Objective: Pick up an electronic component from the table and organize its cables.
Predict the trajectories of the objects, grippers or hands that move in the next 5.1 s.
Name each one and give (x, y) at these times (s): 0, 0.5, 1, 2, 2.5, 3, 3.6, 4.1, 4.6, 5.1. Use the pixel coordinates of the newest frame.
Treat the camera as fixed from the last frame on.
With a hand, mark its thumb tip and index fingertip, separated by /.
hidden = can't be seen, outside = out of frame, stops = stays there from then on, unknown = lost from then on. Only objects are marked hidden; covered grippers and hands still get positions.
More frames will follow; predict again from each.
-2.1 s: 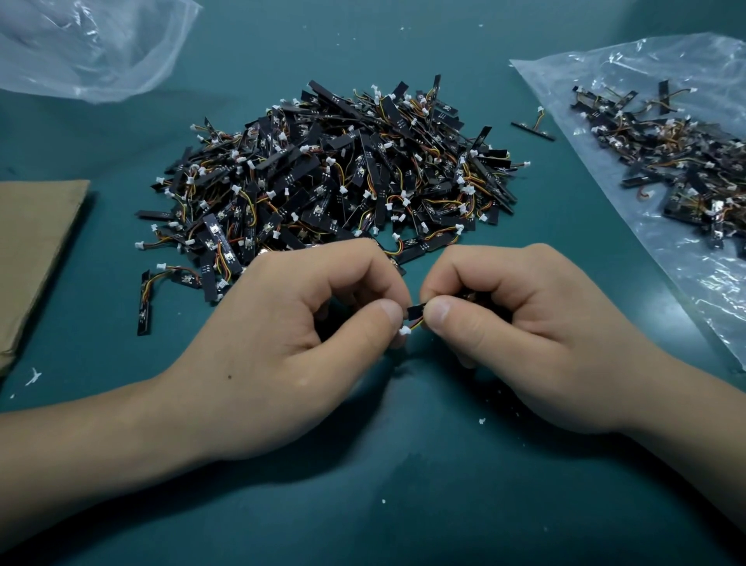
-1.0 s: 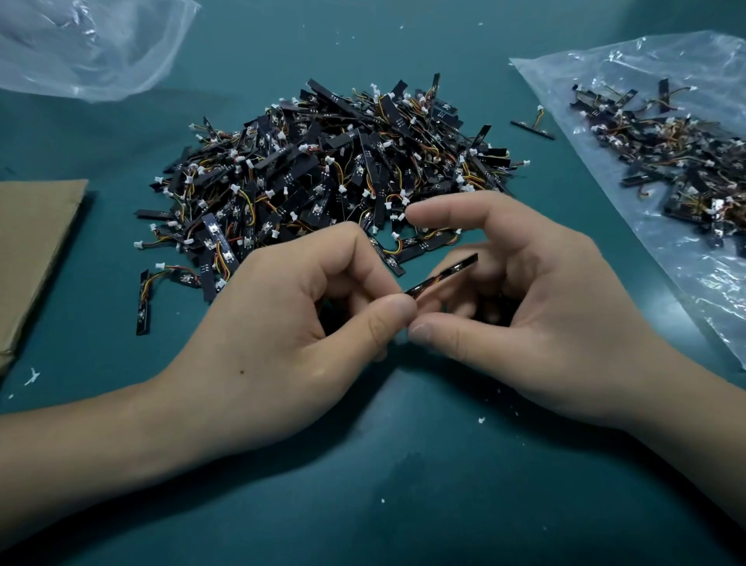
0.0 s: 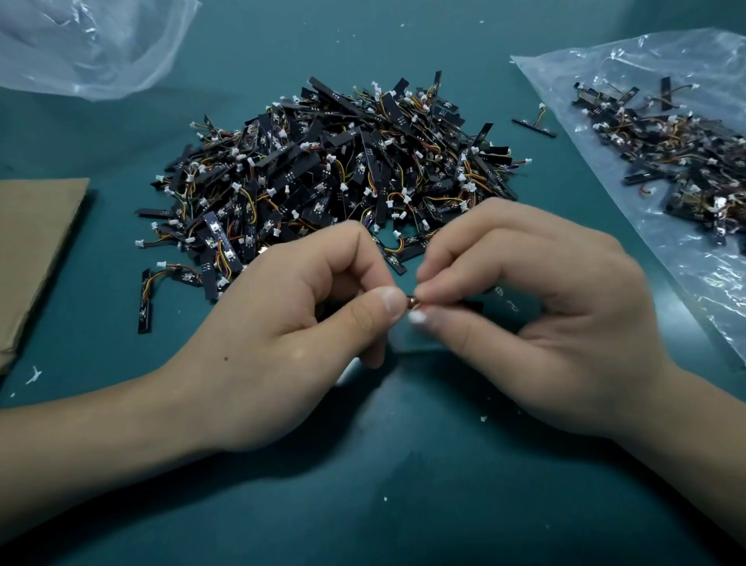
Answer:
black circuit strip with colored wires and white plug: (416, 302) (423, 279) (415, 265) (409, 267) (407, 273) (411, 275) stops
left hand: (411, 291)/(392, 311) (395, 274)/(381, 298) (388, 257)/(371, 281) (385, 252)/(372, 272) (386, 254)/(374, 275) (389, 259)/(374, 278) (394, 264)/(377, 285) stops
right hand: (416, 294)/(431, 301) (455, 255)/(467, 278) (451, 257)/(438, 259) (436, 269)/(443, 296) (432, 266)/(418, 281) (434, 270)/(426, 295) (433, 276)/(433, 303) (430, 277)/(433, 306) (431, 274)/(433, 298) (434, 274)/(433, 297)

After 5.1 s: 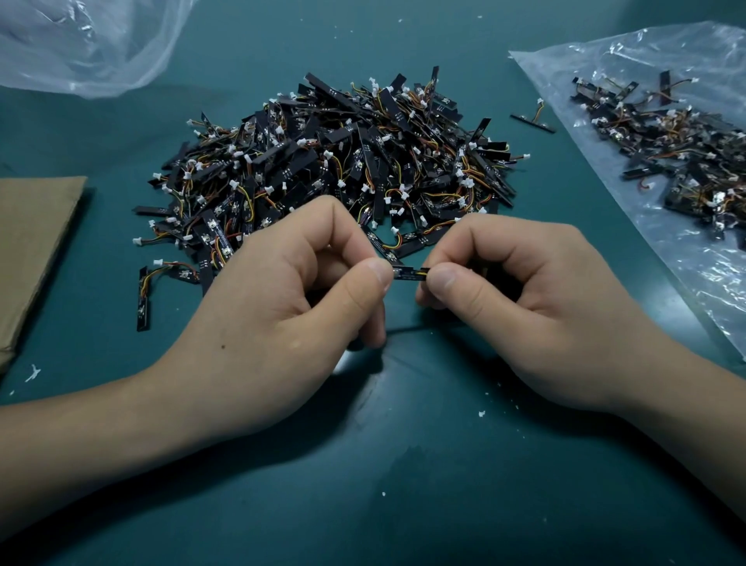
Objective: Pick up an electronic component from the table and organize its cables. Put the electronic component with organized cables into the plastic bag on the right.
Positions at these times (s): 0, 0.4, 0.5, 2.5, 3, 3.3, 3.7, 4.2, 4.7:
black circuit strip with colored wires and white plug: (410, 273) (411, 273) (413, 274) (423, 305) (419, 307) (416, 303) (420, 324) hidden hidden
right hand: (431, 270)/(431, 293) (434, 270)/(431, 294) (434, 268)/(432, 295) (435, 309)/(432, 325) (425, 301)/(429, 323) (434, 282)/(430, 328) (437, 319)/(486, 351) (432, 254)/(413, 256) (430, 262)/(421, 230)

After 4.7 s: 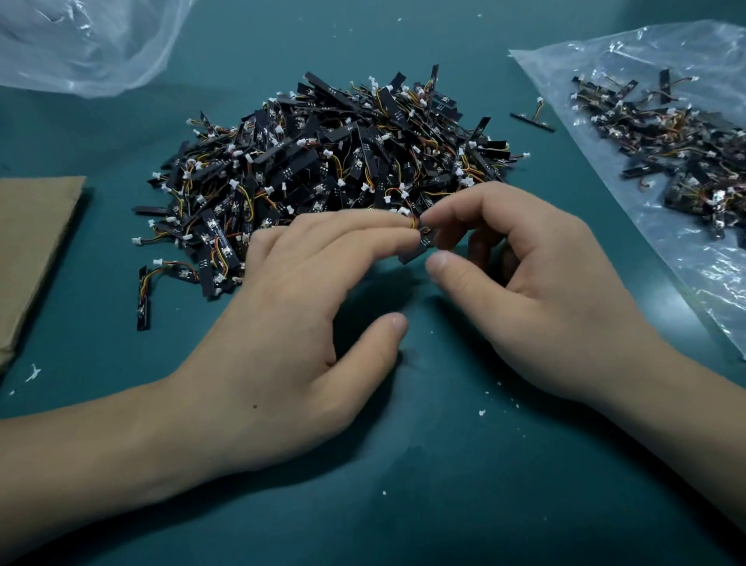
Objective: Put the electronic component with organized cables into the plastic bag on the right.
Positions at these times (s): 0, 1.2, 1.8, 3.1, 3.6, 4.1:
black circuit strip with colored wires and white plug: hidden (428, 274) (422, 291) (410, 279) (412, 282) (412, 285)
left hand: (395, 317)/(415, 245) (405, 284)/(385, 284) (410, 289)/(412, 319) (394, 269)/(392, 310) (389, 283)/(387, 313) (391, 286)/(392, 312)
right hand: (430, 262)/(420, 230) (451, 264)/(458, 260) (443, 292)/(450, 290) (425, 274)/(438, 276) (423, 281)/(423, 253) (422, 288)/(423, 297)

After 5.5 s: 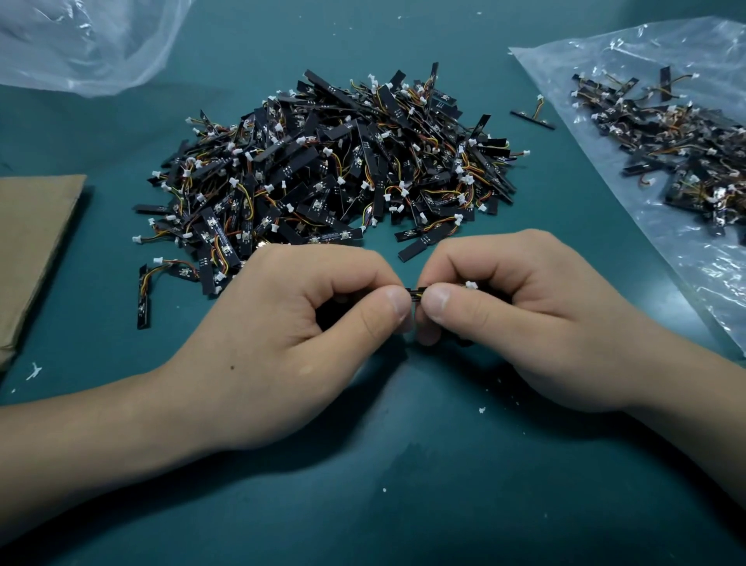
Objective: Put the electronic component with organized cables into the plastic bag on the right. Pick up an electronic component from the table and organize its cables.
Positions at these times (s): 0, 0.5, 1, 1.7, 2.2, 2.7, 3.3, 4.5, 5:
black circuit strip with colored wires and white plug: (416, 293) (416, 300) (419, 302) (417, 301) (417, 294) (416, 296) (407, 282) (411, 301) (395, 269)
left hand: (403, 289)/(400, 321) (406, 294)/(404, 319) (408, 296)/(402, 323) (408, 297)/(404, 319) (406, 296)/(402, 318) (405, 302)/(403, 319) (409, 308)/(410, 305) (404, 309)/(385, 340) (423, 304)/(398, 337)
right hand: (420, 291)/(426, 327) (421, 295)/(421, 330) (423, 303)/(435, 342) (420, 297)/(418, 330) (420, 291)/(419, 323) (421, 291)/(420, 327) (422, 280)/(421, 318) (419, 292)/(402, 295) (418, 280)/(424, 275)

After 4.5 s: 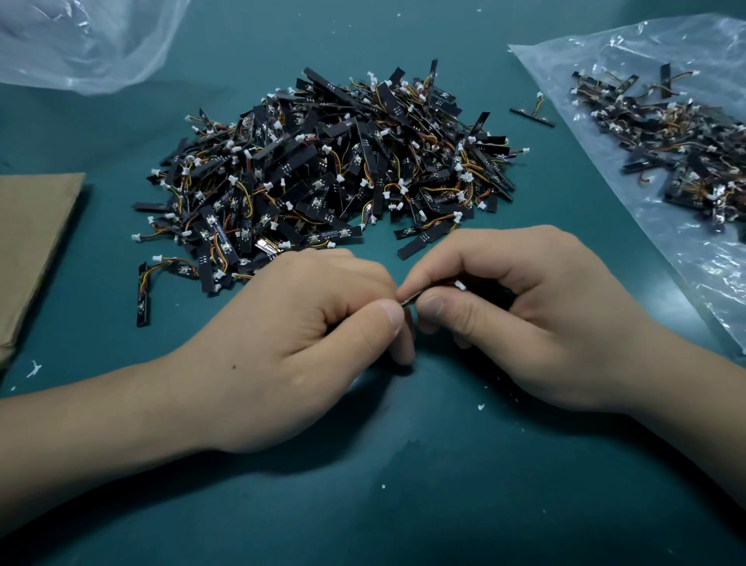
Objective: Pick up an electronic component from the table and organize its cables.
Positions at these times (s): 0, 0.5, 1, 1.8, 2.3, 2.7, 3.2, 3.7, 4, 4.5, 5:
black circuit strip with colored wires and white plug: (410, 299) (394, 267) (392, 281) (379, 256) (398, 272) (400, 271) stops
left hand: (403, 307)/(385, 338) (422, 302)/(398, 335) (403, 273)/(399, 282) (404, 270)/(399, 272) (386, 246)/(388, 272) (385, 244)/(390, 267) (389, 249)/(392, 270) (389, 252)/(392, 271) (389, 255)/(395, 271) (395, 250)/(390, 268) (387, 254)/(393, 268)
right hand: (418, 290)/(401, 293) (417, 278)/(423, 273) (418, 278)/(422, 279) (412, 288)/(417, 289) (414, 279)/(419, 280) (408, 286)/(435, 288) (419, 262)/(426, 295) (412, 287)/(424, 303) (416, 283)/(427, 300) (426, 264)/(430, 302) (416, 279)/(426, 300)

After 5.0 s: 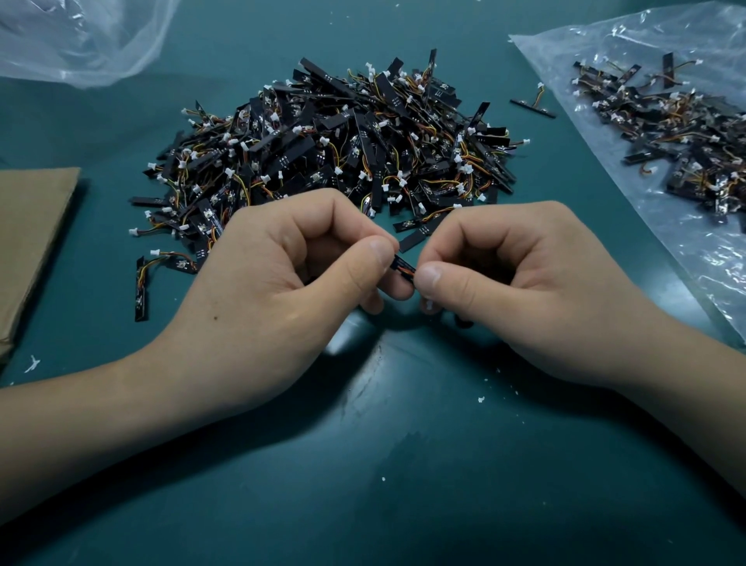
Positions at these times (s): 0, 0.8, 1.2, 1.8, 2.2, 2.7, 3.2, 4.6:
left hand: (386, 247)/(392, 260) (391, 248)/(398, 262) (393, 249)/(397, 263) (387, 247)/(393, 261) (395, 246)/(393, 262) (394, 265)/(403, 263) (399, 266)/(407, 266) (390, 263)/(399, 267)
right hand: (416, 271)/(426, 293) (416, 280)/(427, 300) (418, 275)/(431, 296) (415, 283)/(435, 299) (413, 284)/(426, 301) (414, 284)/(428, 313) (415, 287)/(427, 314) (407, 284)/(430, 307)

